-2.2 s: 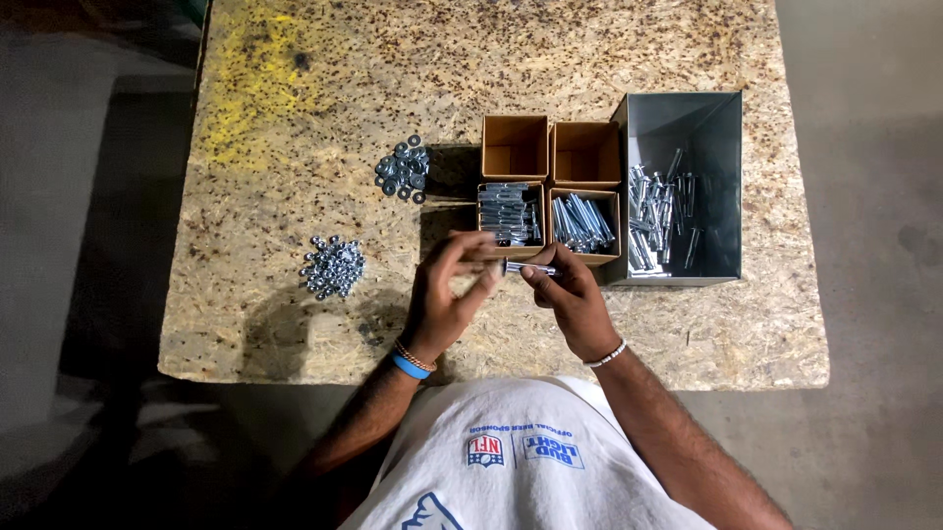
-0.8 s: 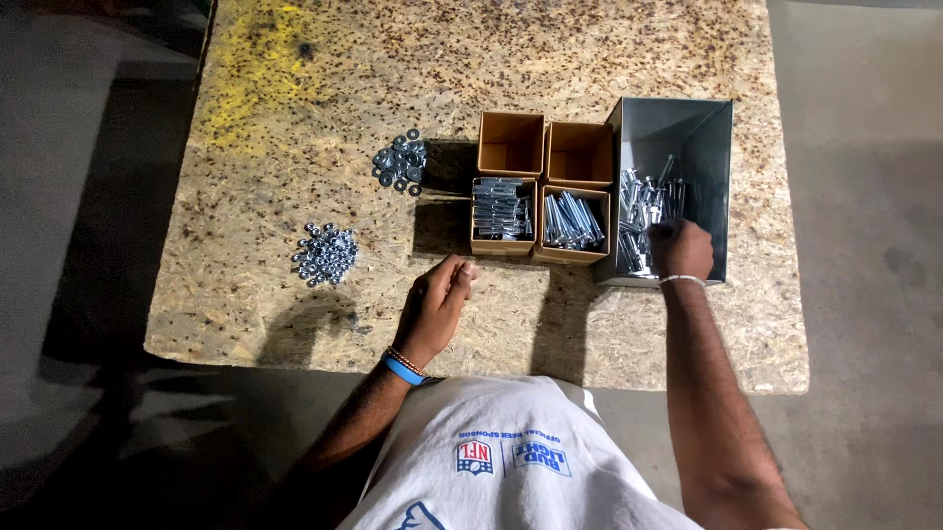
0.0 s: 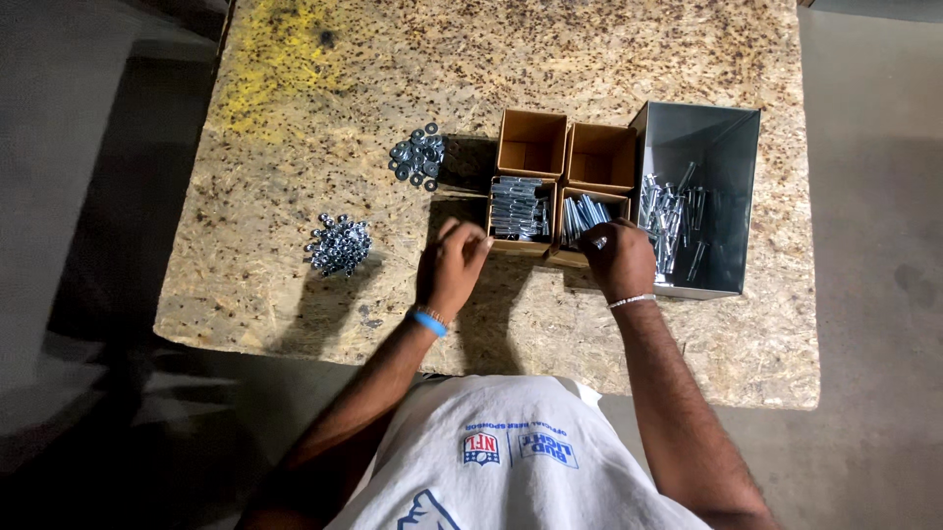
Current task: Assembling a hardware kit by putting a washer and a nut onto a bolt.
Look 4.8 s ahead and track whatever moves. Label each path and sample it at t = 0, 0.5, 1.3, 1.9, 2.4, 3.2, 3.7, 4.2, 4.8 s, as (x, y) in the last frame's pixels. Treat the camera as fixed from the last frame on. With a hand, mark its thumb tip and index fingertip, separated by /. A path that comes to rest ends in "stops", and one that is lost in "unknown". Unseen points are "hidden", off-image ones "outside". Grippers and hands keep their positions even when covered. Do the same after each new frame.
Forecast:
steel bolt: (597, 241) (617, 223) (558, 230) (518, 251) (530, 262) (523, 249) (501, 252) (516, 253) (535, 270)
metal sleeve: hidden (512, 195) (505, 239) (510, 252) (526, 261) (520, 246) (501, 250) (516, 252) (526, 266)
steel washer: hidden hidden hidden hidden hidden (507, 238) (499, 244) (513, 248) (513, 263)
left hand: (487, 235)/(482, 244) (500, 205)/(497, 193) (488, 243)/(483, 237) (498, 252)/(496, 239) (443, 192)/(427, 191) (497, 245)/(512, 231) (436, 247)/(440, 232) (359, 227)/(353, 229) (502, 262)/(506, 245)
right hand: (578, 240)/(582, 238) (633, 227)/(638, 219) (586, 220)/(583, 213) (516, 253)/(515, 249) (541, 257)/(541, 260) (530, 252)/(529, 254) (509, 245)/(502, 255) (528, 253)/(526, 265) (537, 269)/(538, 267)

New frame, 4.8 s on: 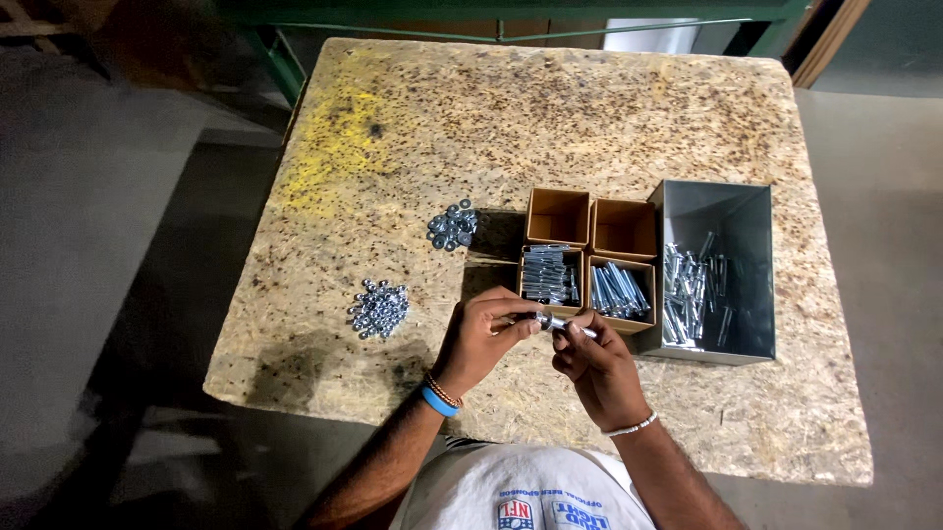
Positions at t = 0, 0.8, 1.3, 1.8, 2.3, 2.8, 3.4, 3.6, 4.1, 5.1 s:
steel bolt: (569, 327) (579, 328) (577, 330) (577, 332) (579, 336) (579, 341) (692, 293) hidden hidden hidden
metal sleeve: (560, 324) (571, 327) (570, 328) (569, 330) (571, 334) (573, 339) hidden hidden hidden hidden
left hand: (539, 319)/(542, 303) (554, 323)/(556, 306) (553, 325)/(552, 308) (550, 336)/(548, 294) (524, 337)/(552, 329) (546, 326)/(545, 350) (537, 320)/(539, 327) (532, 322)/(536, 329) (528, 314)/(523, 323) (542, 258)/(542, 252)
right hand: (570, 326)/(571, 324) (580, 327)/(581, 324) (581, 328)/(583, 330) (580, 329)/(578, 329) (579, 334)/(580, 332) (578, 336)/(583, 340) (689, 290)/(690, 287) (700, 281)/(707, 282) (622, 297)/(621, 289) (651, 293)/(646, 296)

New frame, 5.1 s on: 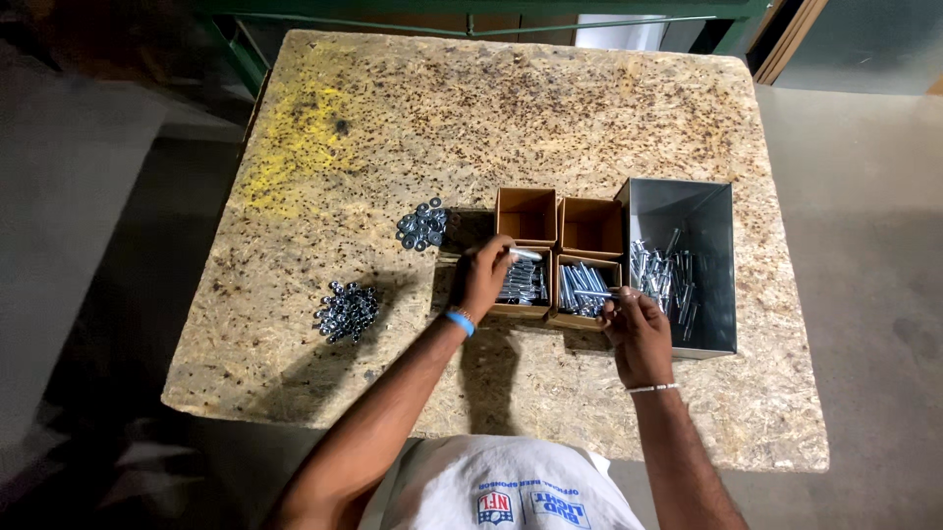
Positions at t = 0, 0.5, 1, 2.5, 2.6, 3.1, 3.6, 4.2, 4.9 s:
steel bolt: (595, 294) (554, 292) (510, 317) (513, 325) (511, 327) (502, 330) (505, 328) stops
metal sleeve: (525, 253) (499, 297) (501, 316) (508, 321) stops
steel hex nut: hidden hidden hidden hidden hidden hidden hidden (429, 306) (481, 323)
left hand: (513, 258)/(513, 252) (486, 301)/(485, 291) (496, 316)/(491, 305) (487, 323)/(494, 312) (486, 328)/(491, 315) (380, 313)/(367, 313) (377, 313)/(365, 313) (432, 307)/(424, 304) (485, 325)/(482, 312)
right hand: (620, 291)/(615, 294) (584, 280)/(574, 287) (533, 307)/(512, 317) (521, 320)/(522, 330) (518, 323)/(520, 335) (513, 327)/(517, 342) (515, 325)/(519, 337) stops

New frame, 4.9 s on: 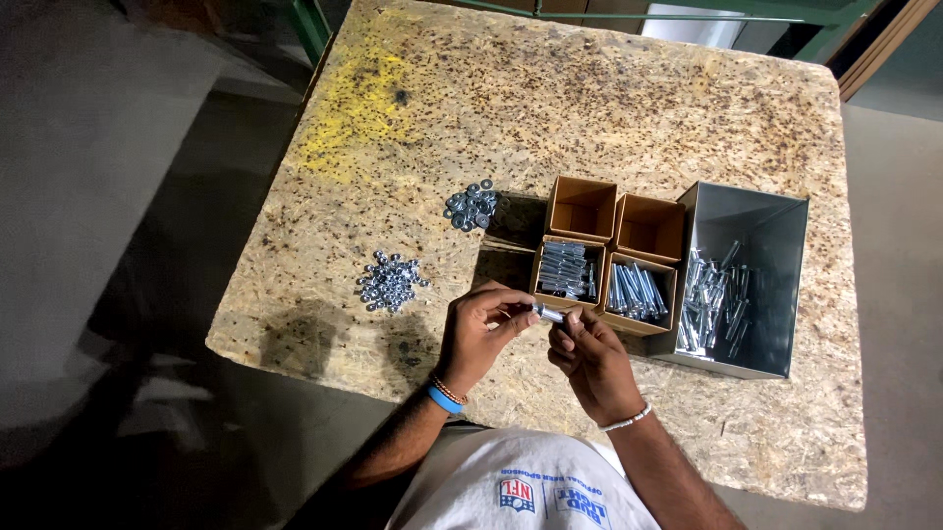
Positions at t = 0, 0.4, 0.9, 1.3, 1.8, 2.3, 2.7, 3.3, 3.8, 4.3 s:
steel bolt: (557, 317) (556, 317) (563, 316) (570, 311) (578, 313) (585, 324) (706, 299) hidden hidden hidden
metal sleeve: (553, 315) (550, 315) (557, 314) (564, 309) (571, 311) (582, 323) hidden hidden hidden hidden
left hand: (537, 310)/(535, 297) (535, 312)/(538, 299) (538, 314)/(546, 308) (529, 302)/(548, 291) (522, 308)/(557, 300) (576, 307)/(563, 318) (571, 300)/(567, 305) (544, 306)/(542, 316) (551, 296)/(544, 292) (551, 268)/(552, 256)
right hand: (570, 315)/(568, 322) (569, 315)/(559, 316) (575, 314)/(565, 315) (584, 309)/(576, 311) (591, 311)/(582, 314) (603, 320)/(595, 337) (692, 298)/(697, 293) (648, 311)/(657, 304) (645, 303)/(654, 302) (701, 314)/(693, 314)

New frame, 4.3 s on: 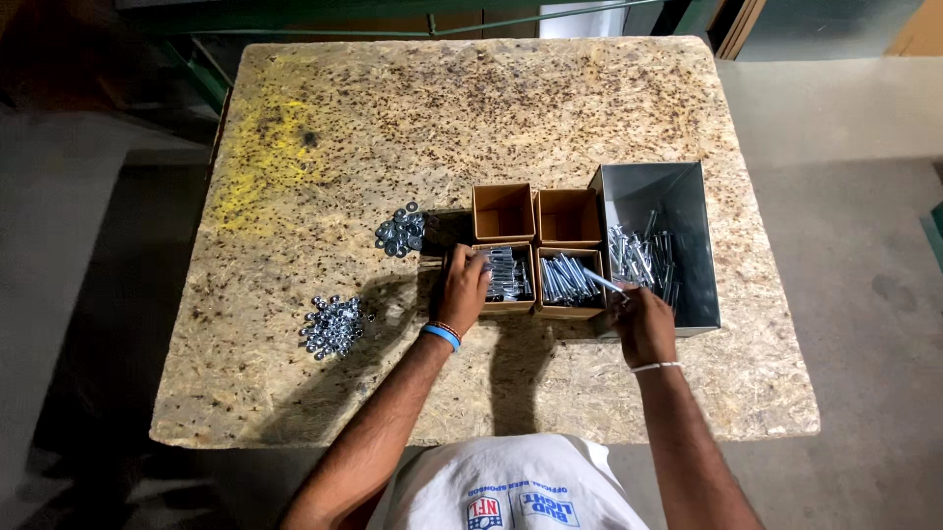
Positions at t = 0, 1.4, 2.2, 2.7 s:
steel bolt: (606, 284) (575, 293) (494, 328) (508, 334)
metal sleeve: (486, 265) (503, 289) (488, 326) (505, 333)
left hand: (485, 274)/(484, 263) (499, 295)/(502, 282) (463, 270)/(467, 274) (419, 254)/(415, 252)
right hand: (627, 287)/(621, 289) (562, 291)/(572, 290) (496, 318)/(492, 324) (513, 331)/(516, 336)

